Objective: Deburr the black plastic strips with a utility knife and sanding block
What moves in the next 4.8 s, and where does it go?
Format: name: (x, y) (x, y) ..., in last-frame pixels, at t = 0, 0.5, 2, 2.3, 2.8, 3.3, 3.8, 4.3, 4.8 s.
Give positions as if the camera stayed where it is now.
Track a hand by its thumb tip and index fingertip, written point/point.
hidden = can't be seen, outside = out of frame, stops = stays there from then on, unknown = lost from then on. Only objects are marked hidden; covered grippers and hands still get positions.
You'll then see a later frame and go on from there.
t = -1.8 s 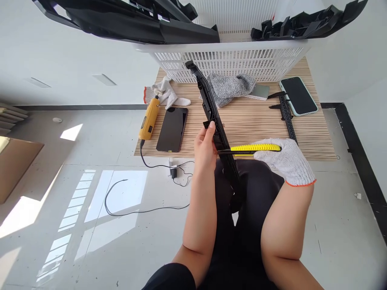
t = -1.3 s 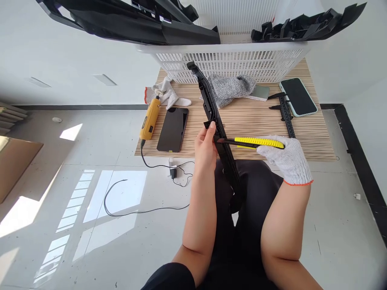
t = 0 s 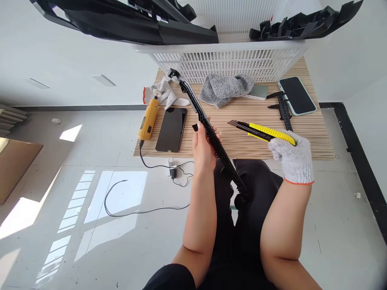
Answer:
long black plastic strip: (210, 134) (195, 123) (226, 135) (231, 136) stops
yellow utility knife: (264, 132) (264, 132) (277, 129) (262, 142) (262, 138) (263, 134) (266, 134) stops
left hand: (202, 119)/(210, 120) (188, 118)/(208, 131) (222, 122)/(224, 121) (240, 147)/(235, 134) (240, 142)/(237, 136) (240, 142)/(237, 137) (239, 142)/(237, 137) (240, 143)/(238, 138) (236, 142)/(240, 137)
right hand: (268, 141)/(268, 137) (270, 141)/(270, 138) (283, 140)/(284, 140) (269, 146)/(269, 138) (269, 142)/(271, 137) (268, 143)/(270, 136) (270, 144)/(271, 138) (271, 143)/(273, 141) (273, 144)/(277, 147)

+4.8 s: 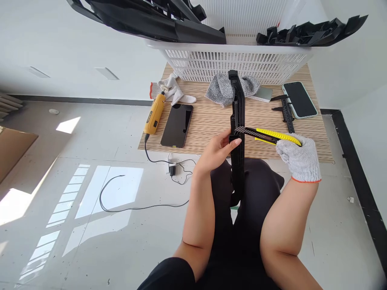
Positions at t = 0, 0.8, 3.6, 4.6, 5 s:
yellow utility knife: (270, 135) (267, 137) hidden hidden (267, 105)

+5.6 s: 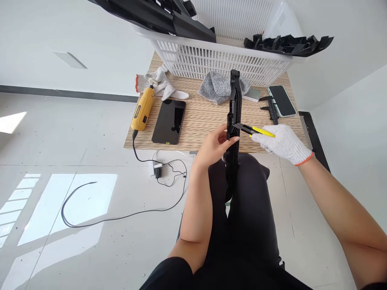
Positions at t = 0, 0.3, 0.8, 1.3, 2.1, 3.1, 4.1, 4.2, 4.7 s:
long black plastic strip: (233, 132) (233, 132) (233, 132) (233, 133) (231, 132) (242, 134) (239, 138) stops
yellow utility knife: (257, 130) (257, 131) (257, 131) (257, 132) (270, 111) (286, 121) (277, 111) (276, 116) (262, 123)
left hand: (240, 138)/(239, 130) (240, 138)/(239, 128) (240, 138)/(239, 129) (240, 138)/(239, 130) (231, 130)/(233, 128) (251, 105)/(242, 103) (250, 131)/(245, 133) (250, 131)/(245, 134) (249, 132)/(245, 139)
right hand: (252, 135)/(265, 145) (251, 137)/(265, 145) (251, 137)/(265, 144) (247, 137)/(257, 144) (275, 100)/(252, 110) (277, 126)/(279, 116) (264, 116)/(270, 115) (265, 116)/(271, 115) (258, 119)/(267, 120)

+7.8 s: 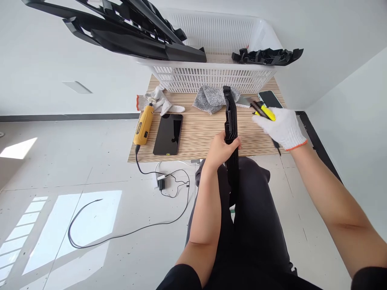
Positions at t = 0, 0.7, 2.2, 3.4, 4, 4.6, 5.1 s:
long black plastic strip: (232, 143) (231, 144) (229, 143) (137, 163) (223, 104) (222, 113) (231, 118)
yellow utility knife: (265, 111) (261, 119) (262, 118) (253, 123) stops
white and grey sanding block: (244, 101) (244, 101) (244, 101) (244, 101) (244, 101) (266, 112) (215, 115)
left hand: (241, 137)/(238, 143) (240, 138)/(237, 143) (237, 144)/(233, 144) (184, 157)/(151, 125) (223, 130)/(236, 136) (219, 126)/(233, 126) (221, 129)/(243, 141)
right hand: (251, 122)/(260, 127) (247, 124)/(257, 130) (259, 124)/(262, 114) (205, 175)/(201, 157) (244, 108)/(243, 99) (268, 119)/(269, 113) (227, 118)/(225, 119)

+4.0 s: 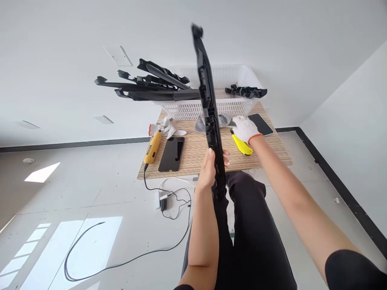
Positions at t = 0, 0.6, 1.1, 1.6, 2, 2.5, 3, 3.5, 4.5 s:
long black plastic strip: (212, 129) (213, 135) (221, 139) (222, 104) (226, 107) (223, 109) stops
white and grey sanding block: (232, 122) (249, 132) (207, 137) (239, 136) (224, 154) (223, 155) (225, 148) (231, 137) (219, 161)
left hand: (213, 148)/(226, 153) (211, 145)/(223, 145) (213, 148)/(233, 156) (221, 154)/(214, 143) (226, 163)/(222, 153) (222, 165)/(218, 160) (225, 165)/(219, 158) (226, 161)/(219, 158) (226, 165)/(220, 157)
right hand: (235, 129)/(234, 122) (251, 137)/(253, 133) (217, 139)/(216, 140) (242, 135)/(241, 132) (230, 147)/(234, 136) (226, 151)/(230, 140) (225, 150)/(230, 139) (233, 152)/(235, 142) (228, 153)/(228, 144)

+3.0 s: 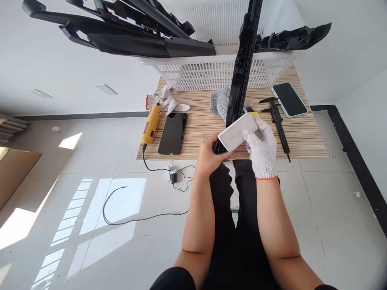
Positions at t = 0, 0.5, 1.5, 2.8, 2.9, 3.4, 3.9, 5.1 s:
long black plastic strip: (241, 71) (242, 70) (240, 72) (237, 70) (237, 70) (239, 69) (234, 70) (233, 69)
white and grey sanding block: (238, 131) (248, 117) (228, 148) (233, 149) (240, 139) (244, 136) (248, 136) (225, 153)
right hand: (238, 135)/(245, 119) (249, 139)/(253, 124) (241, 138)/(242, 126) (240, 138)/(242, 127) (245, 133)/(248, 124) (254, 129)/(258, 118) (250, 148)/(252, 145) (237, 143)/(233, 136)

